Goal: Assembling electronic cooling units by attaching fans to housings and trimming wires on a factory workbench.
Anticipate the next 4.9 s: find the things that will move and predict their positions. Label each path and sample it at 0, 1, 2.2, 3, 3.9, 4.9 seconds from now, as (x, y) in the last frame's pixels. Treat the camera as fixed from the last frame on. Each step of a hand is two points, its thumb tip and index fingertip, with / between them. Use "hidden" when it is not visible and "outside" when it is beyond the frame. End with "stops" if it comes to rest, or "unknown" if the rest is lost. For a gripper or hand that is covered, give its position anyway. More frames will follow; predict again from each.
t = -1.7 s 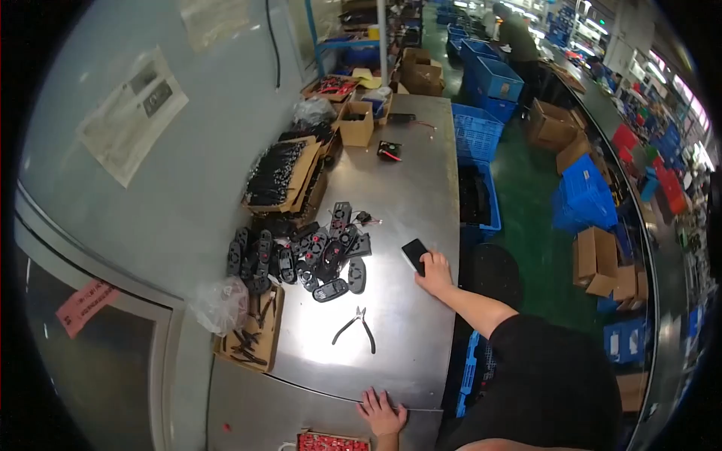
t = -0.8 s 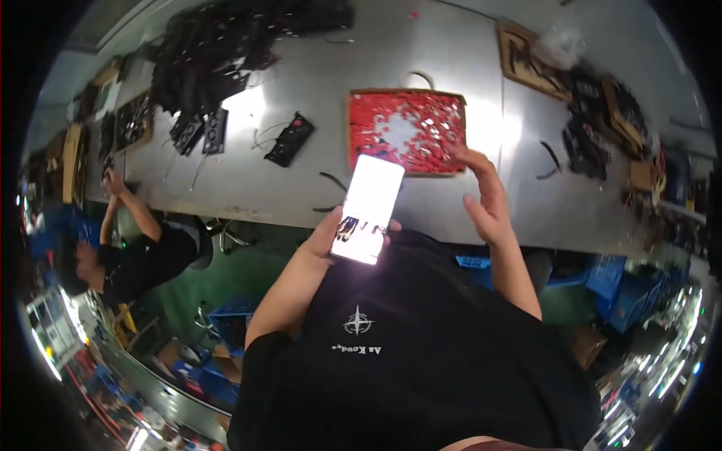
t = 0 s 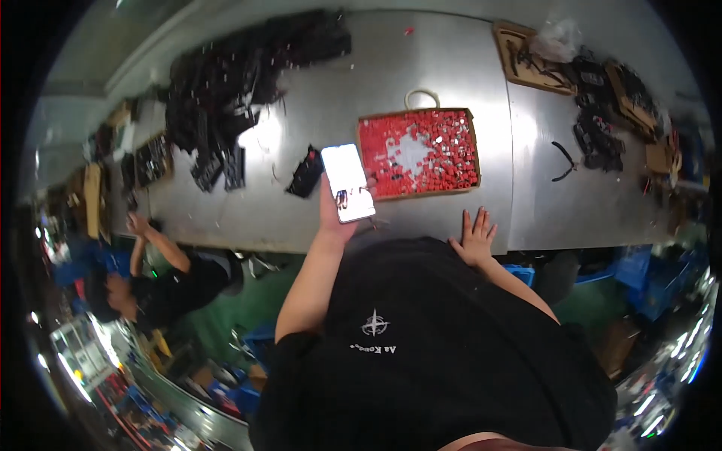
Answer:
white smartphone: (347, 182) (298, 83) stops
black dual-fan housing: (306, 173) (306, 173) (306, 173) (306, 173) (287, 188) (406, 257)
left hand: (322, 173)/(355, 163) (423, 268)/(430, 265) unknown
right hand: (451, 236)/(470, 207) (446, 240)/(455, 217) (470, 241)/(485, 219) (464, 236)/(476, 220) (365, 232)/(361, 214) (419, 276)/(408, 269)

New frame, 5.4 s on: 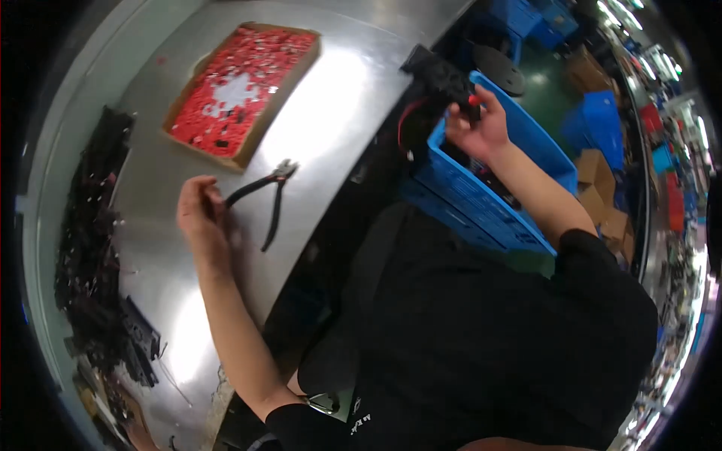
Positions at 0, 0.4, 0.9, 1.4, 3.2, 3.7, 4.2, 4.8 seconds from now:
black dual-fan housing: hidden hidden hidden hidden (112, 225) (145, 182) (137, 224) (140, 221)
left hand: (192, 180)/(214, 177) (190, 172)/(213, 168) (300, 210)/(286, 195) (281, 342)/(246, 337) (102, 251)/(108, 217) (131, 208)/(142, 177) (136, 260)/(141, 238) (121, 254)/(138, 214)
right hand: (482, 87)/(457, 98) (525, 164)/(525, 170) (439, 61)/(412, 36) (378, 107)/(350, 102) unknown

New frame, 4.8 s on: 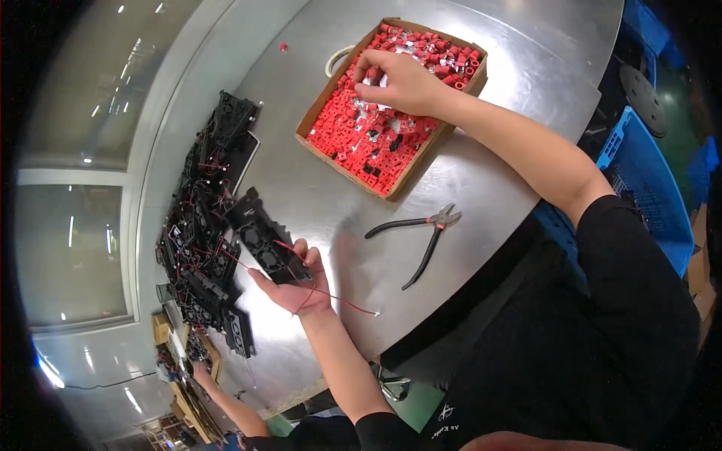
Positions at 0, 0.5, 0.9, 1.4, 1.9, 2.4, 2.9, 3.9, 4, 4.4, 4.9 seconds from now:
black dual-fan housing: (269, 240) (289, 226) (304, 236) (311, 250) (328, 241) (349, 231) (361, 235) (328, 236) (319, 235) (353, 253) (376, 269)
small red connector: (363, 86) (342, 188) (342, 207) (361, 267) (358, 271) (358, 260) (361, 267) (354, 265) (347, 263) hidden hidden
left hand: (246, 269)/(267, 235) (281, 264)/(277, 225) (294, 265)/(292, 226) (289, 276)/(310, 232) (315, 267)/(324, 215) (313, 245)/(343, 213) (310, 254)/(369, 229) (338, 266)/(297, 211) (325, 262)/(292, 213) (373, 270)/(315, 213) (396, 293)/(324, 224)
right hand: (357, 87)/(361, 79) (345, 196)/(334, 185) (347, 212)/(339, 200) (376, 275)/(360, 271) (382, 272)/(366, 271) (375, 265)/(370, 259) (375, 272)/(373, 266) (375, 267)/(369, 266) (373, 267)/(363, 264) (369, 241)/(342, 237) (404, 271)/(364, 274)

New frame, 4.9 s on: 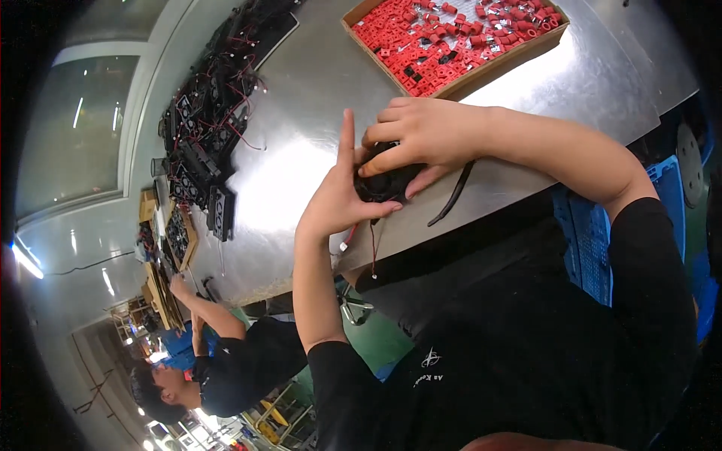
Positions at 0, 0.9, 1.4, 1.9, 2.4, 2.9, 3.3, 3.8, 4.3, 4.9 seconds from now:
black dual-fan housing: (386, 175) (381, 168) (383, 175) (382, 178) (387, 175) (385, 182) (390, 180) (391, 171) (401, 150) (399, 151)
small red connector: hidden hidden hidden (364, 196) (370, 196) (372, 202) (377, 201) (370, 195) (377, 174) (379, 171)
left hand: (398, 207)/(346, 112) (389, 212)/(380, 189) (382, 214)/(383, 187) (327, 166)/(320, 168) (334, 137)/(330, 142) (328, 130)/(287, 108) (291, 178)/(242, 183) (391, 205)/(371, 137) (391, 180)/(372, 137) (393, 178)/(374, 133)
right hand: (414, 188)/(372, 175) (406, 180)/(369, 155) (405, 187)/(371, 162) (401, 192)/(369, 164) (403, 191)/(357, 185) (418, 192)/(370, 193) (422, 192)/(375, 189) (413, 189)/(372, 184) (426, 67)/(405, 51) (418, 57)/(412, 47)

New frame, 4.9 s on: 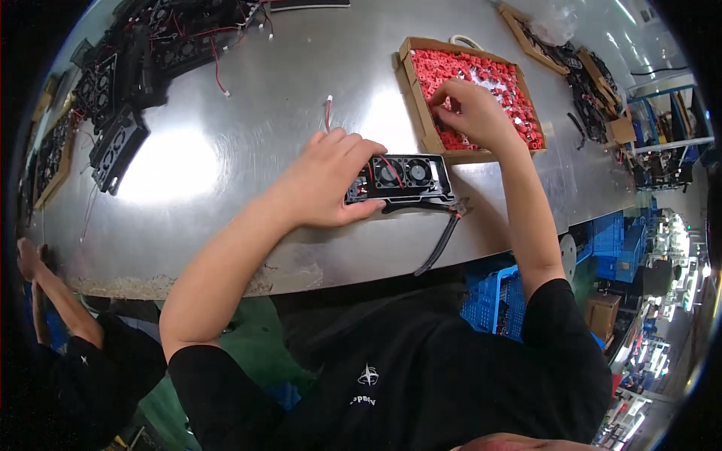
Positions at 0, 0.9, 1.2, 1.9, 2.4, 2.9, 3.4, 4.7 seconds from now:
black dual-fan housing: (397, 180) (396, 180) (379, 179) (380, 184) (380, 182) (384, 177) (397, 172) (392, 173)
small red connector: hidden (371, 114) (366, 181) hidden hidden hidden (369, 185) (368, 185)
right hand: (439, 111)/(439, 101) (380, 117)/(379, 108) (381, 193)/(377, 181) (380, 193)/(375, 181) (379, 193)/(374, 183) (381, 195)/(372, 184) (385, 194)/(377, 183) (389, 189)/(380, 180)

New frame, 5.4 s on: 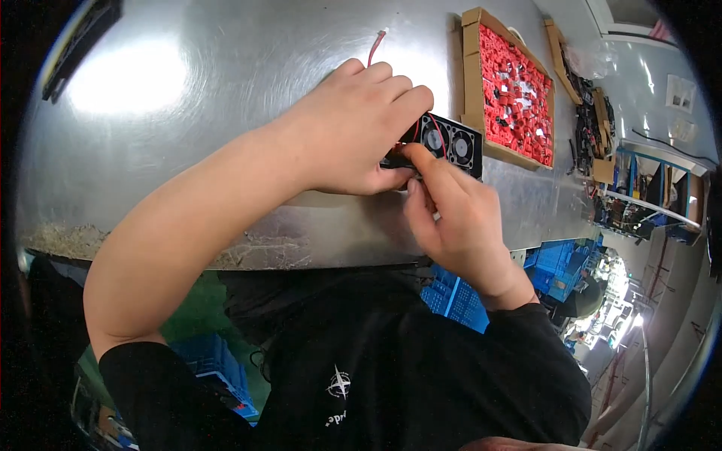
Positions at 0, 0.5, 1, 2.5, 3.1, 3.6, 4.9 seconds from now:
black dual-fan housing: (434, 147) (430, 152) (396, 151) (372, 108) (379, 95) (393, 106) (403, 142)
black-handled cutting pliers: (453, 243) (453, 243) (453, 243) (453, 243) (447, 215) (501, 224) (542, 128)
small red connector: (398, 148) (396, 146) (392, 104) (395, 89) (404, 86) (422, 99) (425, 134)
left hand: (390, 165)/(416, 108) (392, 165)/(424, 111) (387, 100)/(403, 53) (367, 139)/(393, 69) (345, 112)/(405, 62) (363, 115)/(428, 83) (395, 170)/(422, 113)
right hand: (418, 184)/(407, 149) (451, 168)/(462, 110) (376, 169)/(434, 148) (295, 222)/(312, 215) (441, 278)/(427, 224) (479, 298)/(467, 233) (648, 164)/(496, 51)

